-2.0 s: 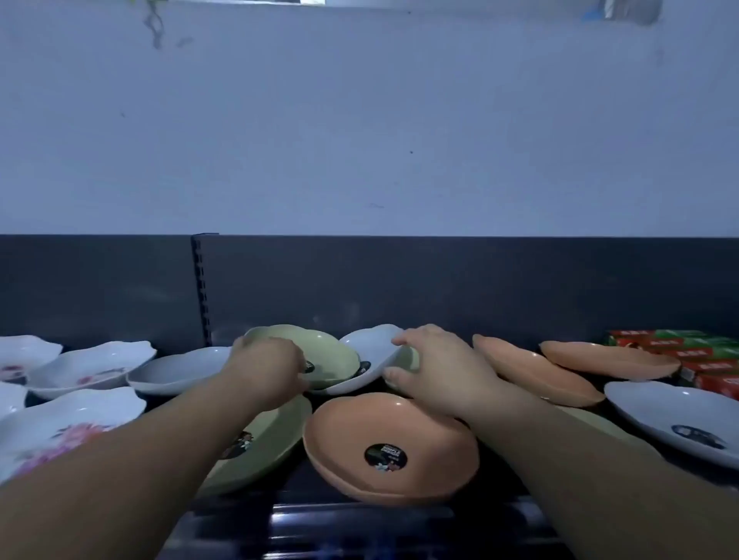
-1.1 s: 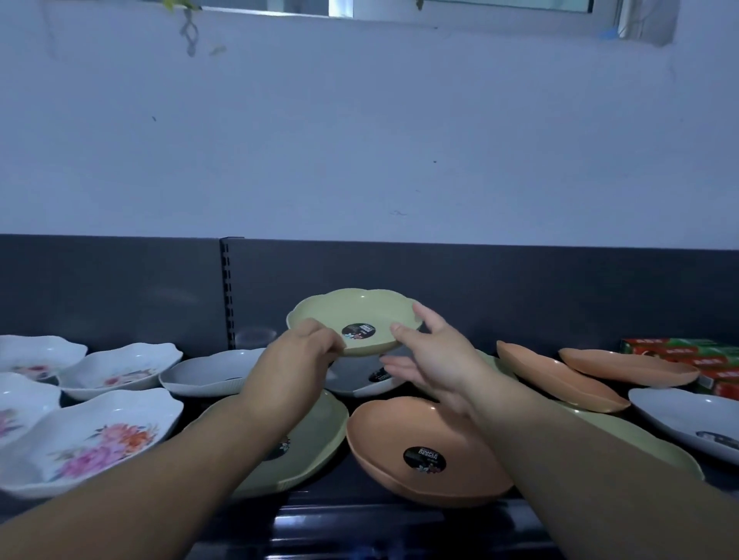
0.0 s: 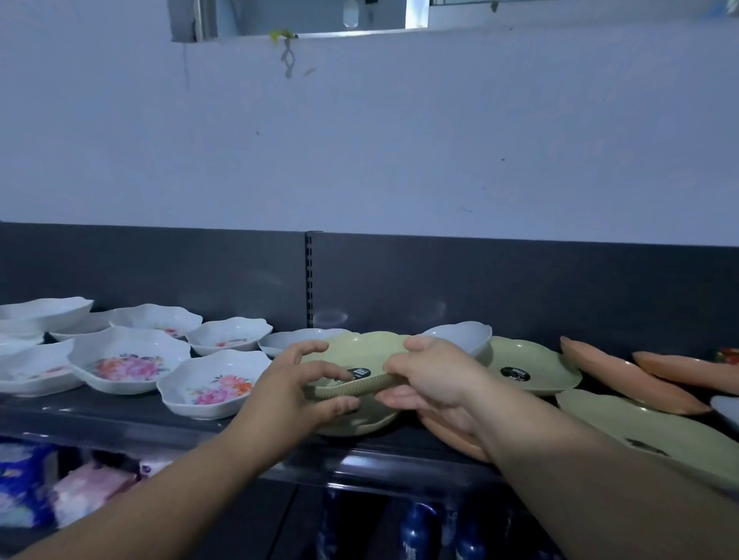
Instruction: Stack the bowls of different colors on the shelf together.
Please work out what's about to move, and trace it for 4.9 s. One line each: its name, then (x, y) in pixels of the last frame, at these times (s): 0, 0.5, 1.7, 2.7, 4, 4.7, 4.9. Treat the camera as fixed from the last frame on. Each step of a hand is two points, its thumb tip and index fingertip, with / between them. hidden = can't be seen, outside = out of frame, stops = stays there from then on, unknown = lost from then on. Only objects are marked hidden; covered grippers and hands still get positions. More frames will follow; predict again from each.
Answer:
green scalloped bowl: (359, 361) (336, 389) (335, 421) stops
pale grey scalloped bowl: (455, 339) (455, 339) (450, 349) (459, 345) (309, 388) (303, 399) (303, 399)
left hand: (360, 411)/(362, 378) (313, 428)/(309, 427) (433, 364)/(430, 341) (437, 359)/(453, 360) (311, 396)/(303, 353) (368, 406)/(370, 363) (444, 436)/(437, 378)
right hand: (382, 368)/(397, 342) (330, 390)/(373, 353) (477, 377)/(489, 342) (487, 376)/(494, 323) (318, 402)/(332, 412) (383, 403)/(402, 363) (440, 424)/(461, 379)

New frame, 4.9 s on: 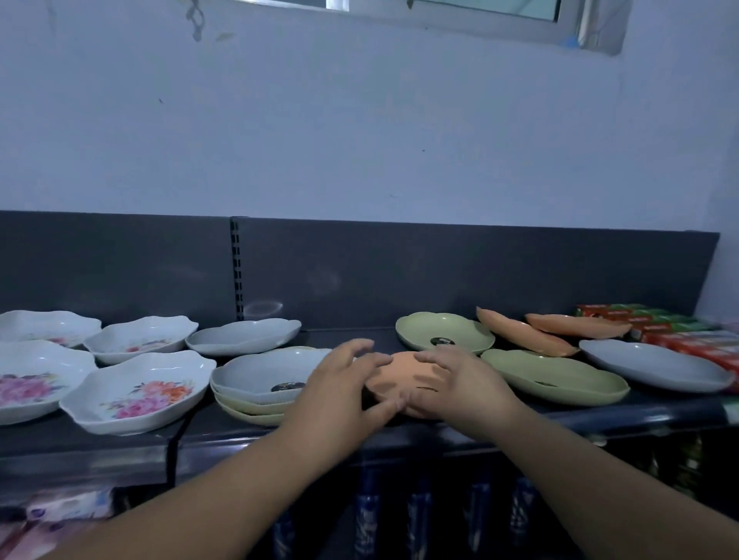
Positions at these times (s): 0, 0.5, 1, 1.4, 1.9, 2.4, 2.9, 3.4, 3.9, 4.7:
orange scalloped bowl: (410, 380) (428, 383) (431, 358) (376, 327) (307, 360) (297, 366) (288, 374) stops
pale grey scalloped bowl: (244, 337) (244, 337) (244, 337) (244, 337) (244, 337) (244, 337) (244, 337) (244, 337) (257, 333) (275, 321)
left hand: (411, 399)/(396, 350) (419, 420)/(424, 403) (410, 383)/(415, 376) (363, 368)/(358, 359) (289, 383)/(263, 382) (281, 392)/(254, 388) (256, 329)/(250, 326) (216, 337)/(208, 320) (232, 341)/(232, 331) (239, 318)/(243, 315)
right hand: (401, 391)/(411, 350) (427, 411)/(432, 381) (447, 363)/(473, 332) (386, 345)/(432, 312) (311, 366)/(350, 332) (311, 380)/(340, 347) (341, 339)/(350, 311) (310, 328)/(317, 306) (267, 335)/(281, 308) (281, 329)/(293, 294)

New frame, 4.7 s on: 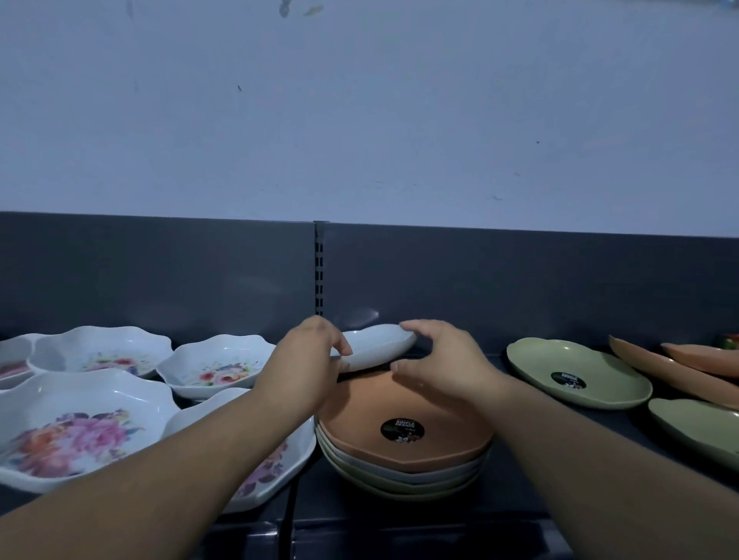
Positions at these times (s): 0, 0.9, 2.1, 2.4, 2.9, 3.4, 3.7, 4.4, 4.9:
pale grey scalloped bowl: (367, 348) (450, 410) (453, 402) stops
green scalloped bowl: (701, 432) (701, 432) (701, 432) (701, 432) (712, 442) (674, 427) (620, 387) (437, 346) (416, 367)
left hand: (344, 352)/(348, 347) (436, 474)/(435, 453) (612, 434)/(570, 372) (736, 454)/(686, 403) outside/(702, 410) outside/(693, 397) outside/(616, 367) (430, 382)/(369, 321) (425, 421)/(382, 369)
right hand: (393, 366)/(400, 319) (477, 439)/(496, 406) (569, 400)/(584, 358) outside outside outside (738, 449)/(730, 375) (486, 340)/(493, 308) (451, 353)/(464, 319)

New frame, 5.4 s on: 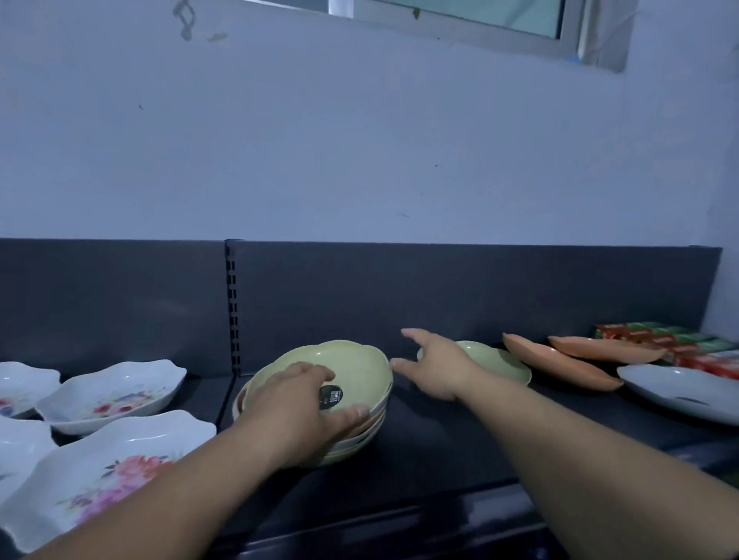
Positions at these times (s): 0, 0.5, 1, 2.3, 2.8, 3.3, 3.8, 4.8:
green scalloped bowl: (323, 381) (362, 377) stops
orange scalloped bowl: (561, 363) (561, 363) (562, 359) (363, 332) (305, 385) (317, 395) stops
green scalloped bowl: (487, 365) (487, 365) (487, 365) (487, 365) (487, 365) (487, 365) (485, 367) (471, 341)
left hand: (369, 402)/(338, 363) (530, 375)/(508, 344) (574, 361)/(542, 334) (306, 339)/(310, 333) (232, 382)/(242, 388) (330, 351)/(309, 317) (475, 368)/(447, 344) (452, 336)/(430, 314)
right hand: (389, 358)/(403, 326) (547, 354)/(549, 336) (594, 382)/(576, 378) (416, 332)/(413, 324) (356, 395)/(365, 374) (401, 384)/(414, 369) (522, 377)/(521, 362) (521, 352)/(512, 328)

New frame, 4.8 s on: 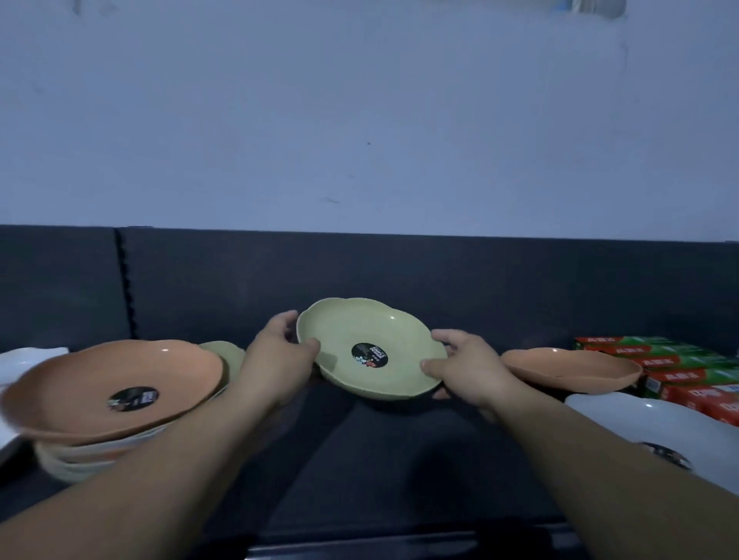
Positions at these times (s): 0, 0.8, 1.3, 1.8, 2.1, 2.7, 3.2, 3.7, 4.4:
green scalloped bowl: (372, 349) (109, 348) (113, 371) stops
orange scalloped bowl: (570, 369) (570, 369) (570, 369) (570, 369) (570, 369) (560, 368) (560, 369) (550, 336) (319, 311)
left hand: (314, 342)/(307, 314) (35, 337)/(39, 332) (86, 363)/(81, 344) (212, 332)/(208, 299) (387, 352)/(375, 321) (557, 379)/(533, 352) (561, 379)/(556, 382) (548, 356)/(546, 357) (263, 320)/(250, 292)
right hand: (420, 366)/(425, 335) (231, 332)/(230, 307) (244, 335)/(238, 318) (320, 345)/(328, 327) (462, 364)/(465, 345) (634, 390)/(627, 367) (632, 391)/(625, 370) (636, 339)/(647, 340) (374, 318)/(381, 297)

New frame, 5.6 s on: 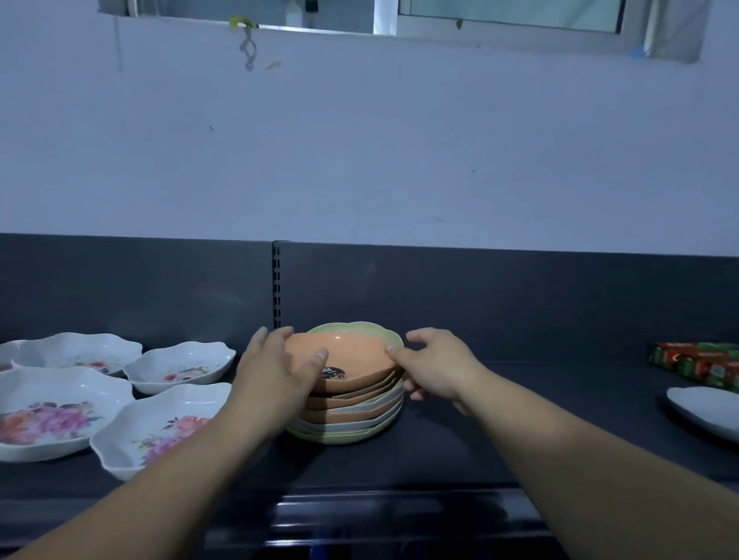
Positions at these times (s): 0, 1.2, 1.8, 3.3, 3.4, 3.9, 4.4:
orange scalloped bowl: (339, 359) hidden (345, 379) stops
pale grey scalloped bowl: (709, 411) outside (564, 347) (336, 350) (335, 350) (343, 350) (357, 356)
left hand: (321, 347)/(290, 324) (716, 418)/(668, 374) (550, 353)/(514, 330) (326, 354)/(297, 333) (328, 356)/(296, 331) (336, 370)/(310, 350) (351, 435)/(326, 390)
right hand: (385, 342)/(402, 333) outside (592, 381)/(578, 368) (360, 339)/(383, 322) (359, 343)/(382, 324) (383, 352)/(400, 325) (398, 414)/(406, 370)

